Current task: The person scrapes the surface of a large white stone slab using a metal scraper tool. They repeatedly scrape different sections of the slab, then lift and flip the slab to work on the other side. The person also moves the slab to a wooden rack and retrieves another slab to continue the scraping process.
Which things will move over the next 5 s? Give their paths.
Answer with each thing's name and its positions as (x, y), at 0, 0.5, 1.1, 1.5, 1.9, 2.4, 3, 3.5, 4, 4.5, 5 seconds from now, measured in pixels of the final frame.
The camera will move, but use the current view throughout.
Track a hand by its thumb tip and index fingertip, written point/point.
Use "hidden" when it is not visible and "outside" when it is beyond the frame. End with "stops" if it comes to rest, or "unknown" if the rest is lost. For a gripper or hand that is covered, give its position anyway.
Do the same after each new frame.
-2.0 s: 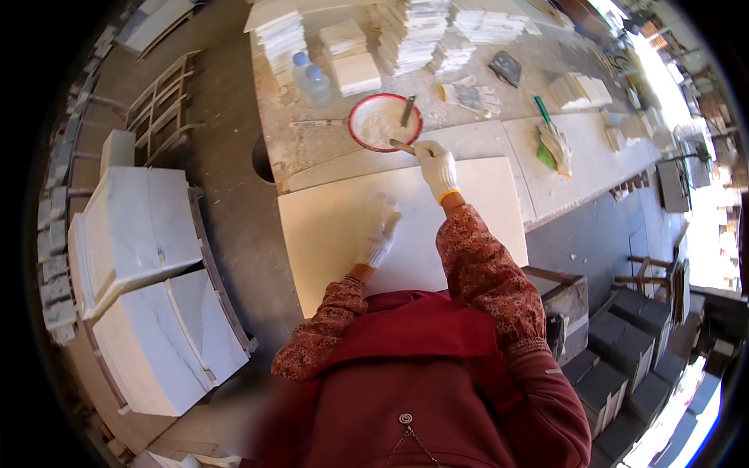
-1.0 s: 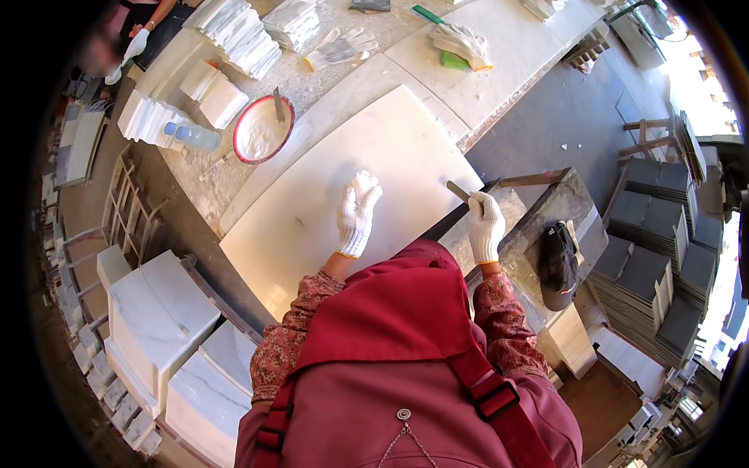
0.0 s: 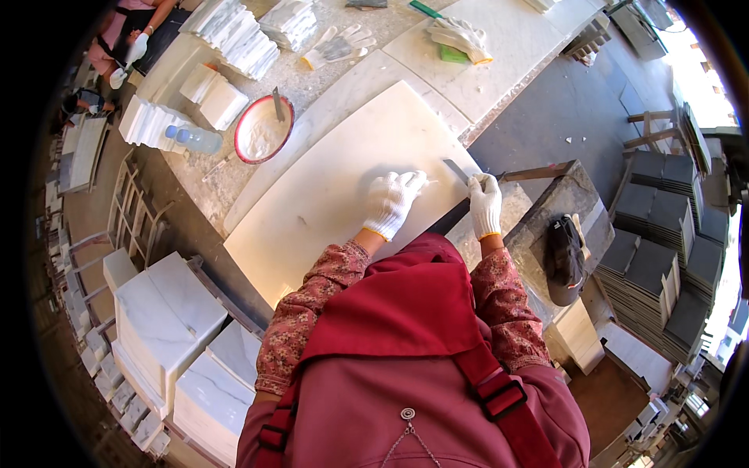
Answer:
flat metal scraper blade: (456, 172) (496, 195) (489, 198) (499, 200) (504, 193) (483, 175) (432, 171) (433, 173) (442, 166) (440, 169) (443, 173)
small white glue bottle: (418, 184) (421, 181) (421, 180) (375, 171) (242, 140) (243, 144) stops
left hand: (418, 193)/(422, 176) (421, 188)/(427, 178) (422, 186)/(429, 178) (382, 180)/(379, 158) (248, 133)/(242, 137) (248, 152)/(231, 160) (380, 187)/(365, 163) stops
right hand: (471, 178)/(473, 179) (509, 207)/(505, 210) (502, 209)/(498, 211) (511, 211)/(505, 213) (506, 207)/(506, 198) (485, 188)/(483, 187) (452, 173)/(453, 171) (456, 180)/(453, 178) (454, 182)/(450, 167) (456, 188)/(448, 163) (455, 195)/(450, 169)

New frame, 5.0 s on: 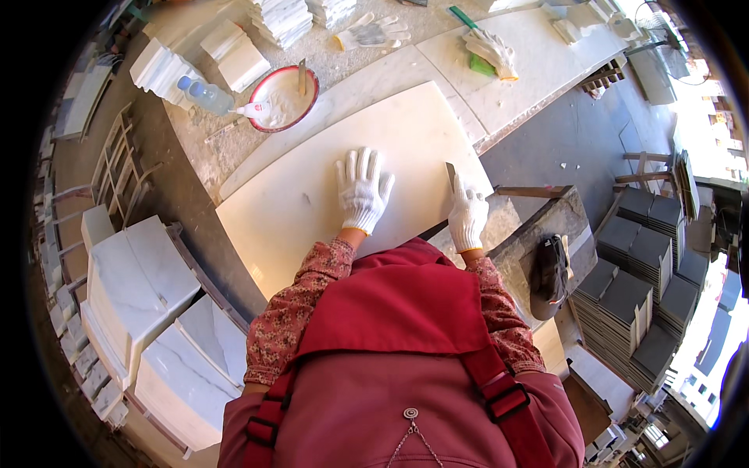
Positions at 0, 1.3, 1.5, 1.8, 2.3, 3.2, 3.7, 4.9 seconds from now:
flat metal scraper blade: (452, 177) (398, 203) (441, 179) (506, 151) (491, 163) (360, 137) (301, 100) (302, 104)
loose stained white work glove: (491, 53) (491, 53) (491, 53) (491, 53) (491, 53) (491, 53) (491, 53) (504, 107)
left hand: (390, 177)/(376, 154) (382, 172)/(373, 152) (375, 175)/(369, 157) (378, 174)/(372, 157) (378, 173)/(372, 157) (344, 167)/(329, 150) (347, 166)/(333, 148) (349, 164)/(335, 147)
right hand: (460, 199)/(460, 173) (408, 218)/(392, 220) (442, 192)/(432, 186) (498, 168)/(494, 165) (485, 182)/(487, 181) (385, 146)/(384, 145) (315, 100)/(319, 100) (513, 116)/(511, 104)

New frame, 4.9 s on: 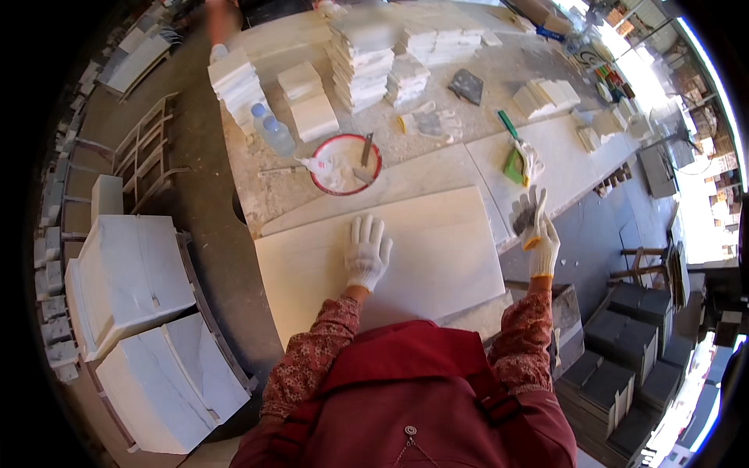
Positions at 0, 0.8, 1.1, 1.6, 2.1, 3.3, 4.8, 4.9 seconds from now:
loose stained white work glove: (529, 215) (491, 259) (464, 287) (510, 211) (495, 126) (464, 123) stops
left hand: (389, 240)/(380, 221) (386, 237)/(379, 217) (387, 237)/(380, 218) (389, 237)/(381, 219) (394, 239)/(386, 220) (279, 277)/(265, 266) (306, 242)/(284, 230) (336, 233)/(314, 219)
right hand: (535, 224)/(535, 212) (486, 276)/(486, 270) (471, 291)/(472, 284) (529, 205)/(523, 197) (508, 139)/(507, 132) (380, 224)/(397, 202) (469, 257)/(482, 239) (470, 257)/(483, 239)

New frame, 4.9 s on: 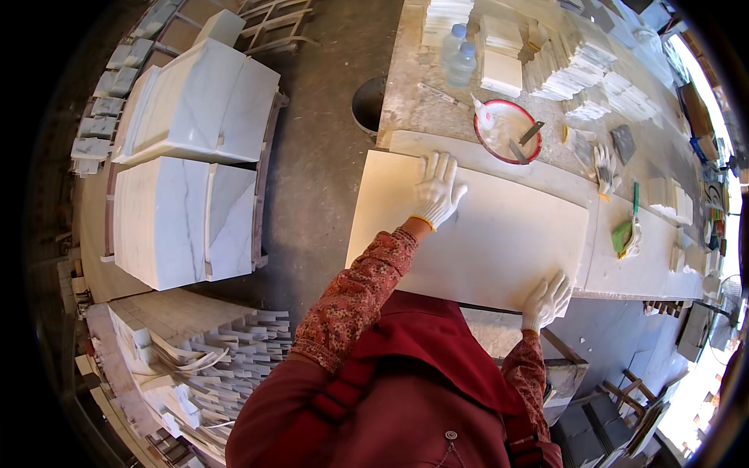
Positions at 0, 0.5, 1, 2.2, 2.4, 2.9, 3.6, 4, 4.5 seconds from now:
flat metal scraper blade: (517, 151) (517, 151) (517, 151) (421, 170) (412, 169) (412, 201) (404, 242) (503, 169) (506, 158)
left hand: (459, 184)/(447, 158) (394, 172)/(381, 150) (429, 184)/(420, 159) (378, 193)/(378, 174) (379, 196)/(379, 175) (384, 200)/(397, 169) (366, 149)/(362, 121) (463, 141)/(449, 110) (495, 126)/(476, 112)
right hand: (546, 281)/(564, 273) (546, 282)/(564, 272) (547, 266)/(565, 259) (425, 187)/(430, 184) (410, 184)/(416, 184) (411, 219)/(422, 216) (403, 254)/(398, 256) (512, 185)/(509, 183) (518, 166)/(516, 168)

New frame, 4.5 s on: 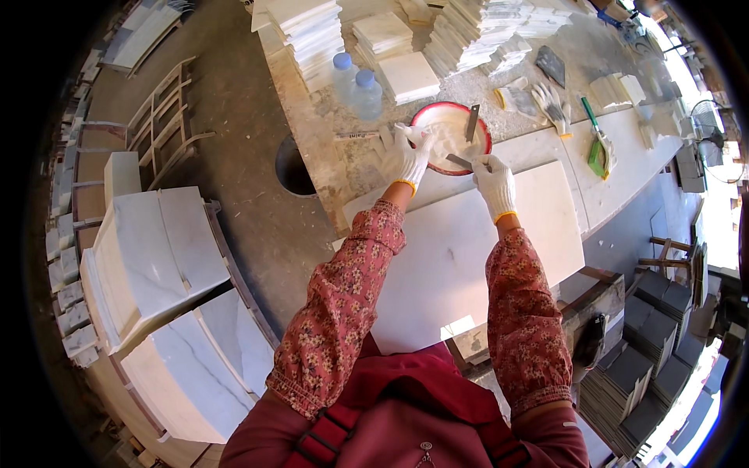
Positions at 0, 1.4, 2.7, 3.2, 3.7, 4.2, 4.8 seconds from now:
flat metal scraper blade: (460, 161) (381, 252) (401, 228) (383, 277) stops
small white glue bottle: (410, 135) (322, 217) (357, 223) (366, 221) (367, 221) (367, 220) (367, 212)
left hand: (431, 136)/(404, 130) (326, 228)/(322, 210) (360, 232)/(362, 218) (363, 228)/(365, 219) (361, 226)/(364, 218) (362, 228)/(365, 217) (360, 223)/(362, 204)
right hand: (476, 162)/(474, 163) (397, 263)/(396, 259) (415, 241)/(415, 245) (398, 290)/(399, 291) stops

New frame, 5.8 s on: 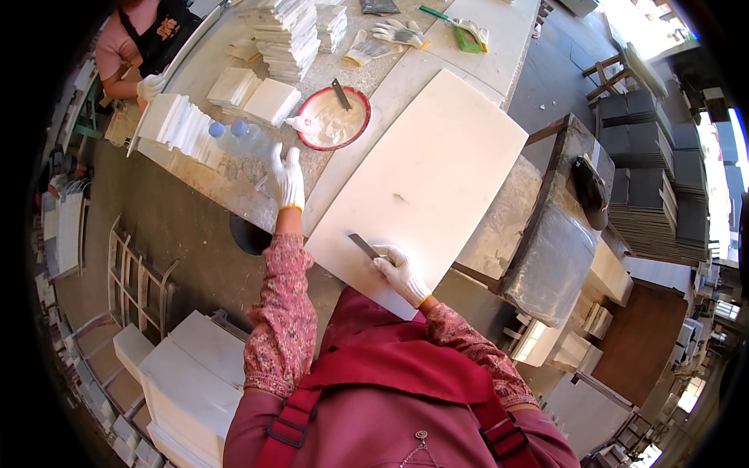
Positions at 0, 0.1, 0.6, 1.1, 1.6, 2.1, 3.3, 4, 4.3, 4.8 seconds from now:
flat metal scraper blade: (364, 246) (361, 245) (333, 233) (340, 214) (337, 205) (322, 239) (476, 320) (438, 341) (433, 336) (435, 332)
left hand: (295, 147)/(280, 144) (295, 190)/(273, 184) (325, 247)/(307, 242) (327, 248)/(311, 244) (326, 247)/(312, 244) (329, 248)/(313, 244) (319, 215)/(312, 185) (336, 232)/(338, 207) (324, 252)/(327, 228) (322, 256)/(325, 231)
right hand: (376, 261)/(375, 254) (376, 257)/(374, 254) (352, 240)/(349, 235) (350, 220)/(348, 216) (350, 222)/(346, 207) (343, 252)/(333, 237) (470, 332)/(479, 326) (438, 346)/(439, 341) (432, 342)/(436, 337) (432, 340)/(437, 334)

